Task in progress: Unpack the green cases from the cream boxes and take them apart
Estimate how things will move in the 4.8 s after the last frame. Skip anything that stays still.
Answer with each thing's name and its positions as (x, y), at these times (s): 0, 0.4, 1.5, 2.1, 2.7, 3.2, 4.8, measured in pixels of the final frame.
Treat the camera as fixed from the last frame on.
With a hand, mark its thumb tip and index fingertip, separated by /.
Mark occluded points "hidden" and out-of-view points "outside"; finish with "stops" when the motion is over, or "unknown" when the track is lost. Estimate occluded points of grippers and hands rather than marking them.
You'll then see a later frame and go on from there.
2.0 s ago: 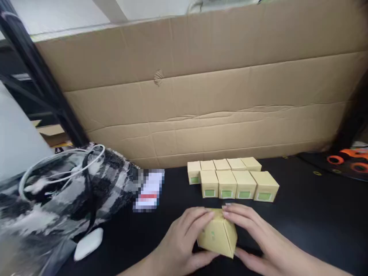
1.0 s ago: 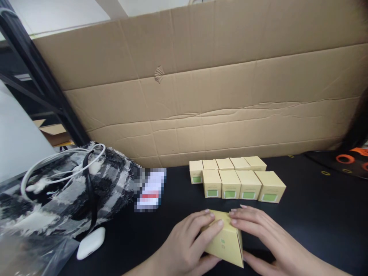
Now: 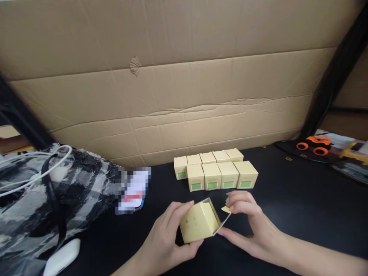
cream box with green label: (200, 221) (194, 232) (199, 234) (211, 220) (181, 194) (202, 179) (265, 165)
green case with loop: hidden hidden hidden hidden (210, 218) (209, 224) (193, 212)
left hand: (191, 234)/(192, 204) (185, 246)/(196, 214) (196, 245)/(200, 208) (219, 201)/(209, 195) (179, 184)/(177, 175) (200, 165)/(197, 164) (199, 225)/(201, 198)
right hand: (227, 227)/(229, 213) (238, 255)/(224, 248) (223, 251)/(207, 211) (224, 197)/(210, 203) (208, 241)/(203, 206) (216, 191)/(208, 182) (277, 167)/(264, 166)

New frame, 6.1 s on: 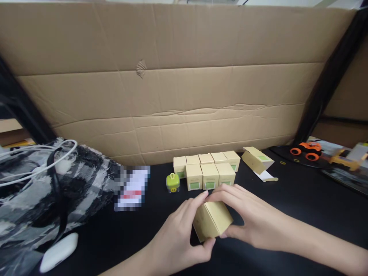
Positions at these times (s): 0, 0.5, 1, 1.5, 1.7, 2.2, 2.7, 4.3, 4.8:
cream box with green label: (212, 221) (203, 221) (201, 221) (205, 221) (205, 216) (206, 224) (196, 258) (225, 190) (225, 208)
green case with loop: hidden hidden (206, 219) hidden hidden hidden (179, 195) (173, 195) (173, 195)
left hand: (205, 237)/(209, 195) (204, 246)/(207, 202) (203, 243)/(193, 221) (208, 221)/(197, 195) (210, 198)/(202, 200) (204, 204)/(200, 204) outside/(182, 238) (219, 188)/(226, 187) (224, 195)/(226, 193)
right hand: (222, 234)/(209, 209) (225, 251)/(222, 225) (226, 241)/(208, 224) (219, 199)/(202, 196) (215, 189)/(198, 206) (213, 192)/(204, 202) (176, 209)/(169, 191) (255, 259)/(250, 237) (245, 240)/(221, 225)

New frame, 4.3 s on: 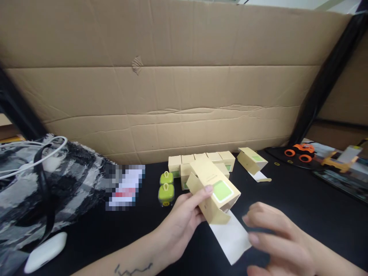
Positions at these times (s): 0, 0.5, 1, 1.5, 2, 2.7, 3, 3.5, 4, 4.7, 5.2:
cream box with green label: (215, 190) (211, 210) (252, 158) (253, 160) (243, 158) stops
cream box with green label: (222, 169) (222, 169) (222, 169) (222, 169) (217, 176) (217, 215) (214, 224) (204, 216) (213, 220) (198, 238) (211, 270)
green case with loop: hidden hidden hidden hidden hidden hidden hidden (203, 212) (208, 199) (215, 183) (164, 215)
left hand: (212, 187)/(219, 187) (216, 195)/(219, 192) (220, 207)/(228, 220) (226, 213)/(228, 225) (226, 235)/(231, 233) (216, 232)/(210, 192) (206, 239)/(206, 201) (205, 234)/(193, 212) (212, 218)/(204, 190) (190, 233)/(184, 201) outside/(188, 265)
right hand: (244, 259)/(239, 237) (234, 240)/(212, 225) (256, 164)/(250, 161) (251, 170)/(252, 165) (220, 177)/(217, 161) (227, 222)/(213, 204) (221, 227)/(208, 211) (225, 252)/(205, 231) (223, 202)/(208, 186) (214, 181)/(203, 179) (160, 237)/(159, 218)

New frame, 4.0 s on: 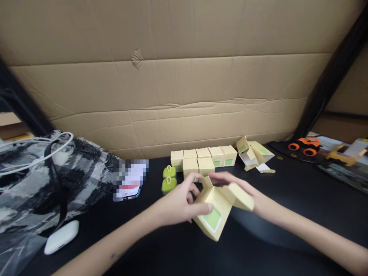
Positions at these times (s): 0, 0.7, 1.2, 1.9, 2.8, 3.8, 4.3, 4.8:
cream box with green label: (213, 210) (198, 226) (210, 256) (213, 179) (215, 187) (210, 186) (212, 190) (211, 209)
green case with loop: (210, 191) (216, 176) (166, 206) (166, 202) stops
left hand: (212, 208)/(205, 182) (192, 221)/(186, 193) (188, 272)/(190, 250) (214, 177)/(224, 179) (213, 189)/(223, 192) (208, 183)/(217, 185) (213, 187)/(217, 189) (217, 193)/(219, 190)
right hand: (224, 194)/(209, 179) (216, 174)/(205, 172) (163, 226)/(162, 208) (236, 199)/(226, 190) (241, 217)/(239, 225) (229, 227)/(227, 206) (231, 229)/(223, 214) (237, 239)/(214, 229)

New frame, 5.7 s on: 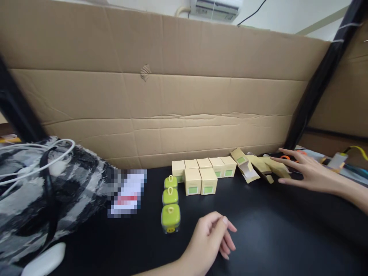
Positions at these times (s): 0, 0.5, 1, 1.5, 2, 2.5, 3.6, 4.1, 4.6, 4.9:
cream box with green label: (208, 181) (212, 183) (219, 230) (213, 205) (219, 219) (215, 207) (227, 266) (230, 211) (226, 199) (224, 201)
left hand: (231, 213)/(234, 232) (234, 244)/(238, 231) (218, 247)/(220, 204) (213, 215)/(212, 191) (226, 219)/(211, 194) unknown
right hand: (278, 172)/(271, 158) (218, 189)/(212, 180) (229, 236)/(214, 212) (234, 213)/(238, 203) (226, 207)/(217, 197) (219, 194)/(201, 203) (153, 172)/(154, 169) (252, 233)/(236, 218) (255, 225)/(234, 218) (258, 244)/(242, 243)

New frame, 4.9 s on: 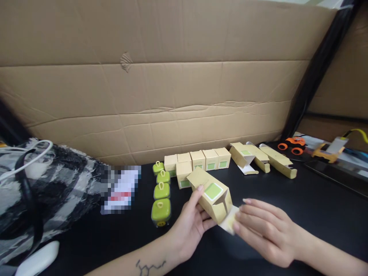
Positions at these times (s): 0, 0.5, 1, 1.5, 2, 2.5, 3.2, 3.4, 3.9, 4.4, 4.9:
cream box with green label: (210, 195) (211, 213) (250, 145) (249, 145) (252, 146) stops
cream box with green label: (184, 176) (184, 176) (184, 176) (184, 176) (185, 182) (207, 197) (200, 207) (203, 205) (203, 201) (206, 187) (211, 208)
left hand: (203, 187)/(217, 192) (208, 192)/(206, 190) (209, 193)/(212, 202) (215, 205)/(217, 212) (219, 240)/(231, 234) (212, 213)/(203, 185) (206, 220)/(197, 194) (211, 218)/(196, 195) (215, 194)/(205, 188) (218, 178)/(213, 179) (214, 190)/(203, 181)
right hand: (244, 237)/(228, 236) (241, 235)/(220, 227) (262, 153)/(249, 146) (252, 157)/(244, 144) (188, 191)/(182, 179) (214, 209)/(206, 184) (218, 223)/(210, 210) (215, 212)/(209, 202) (213, 188)/(198, 192) (216, 176)/(202, 180) (218, 178)/(207, 179)

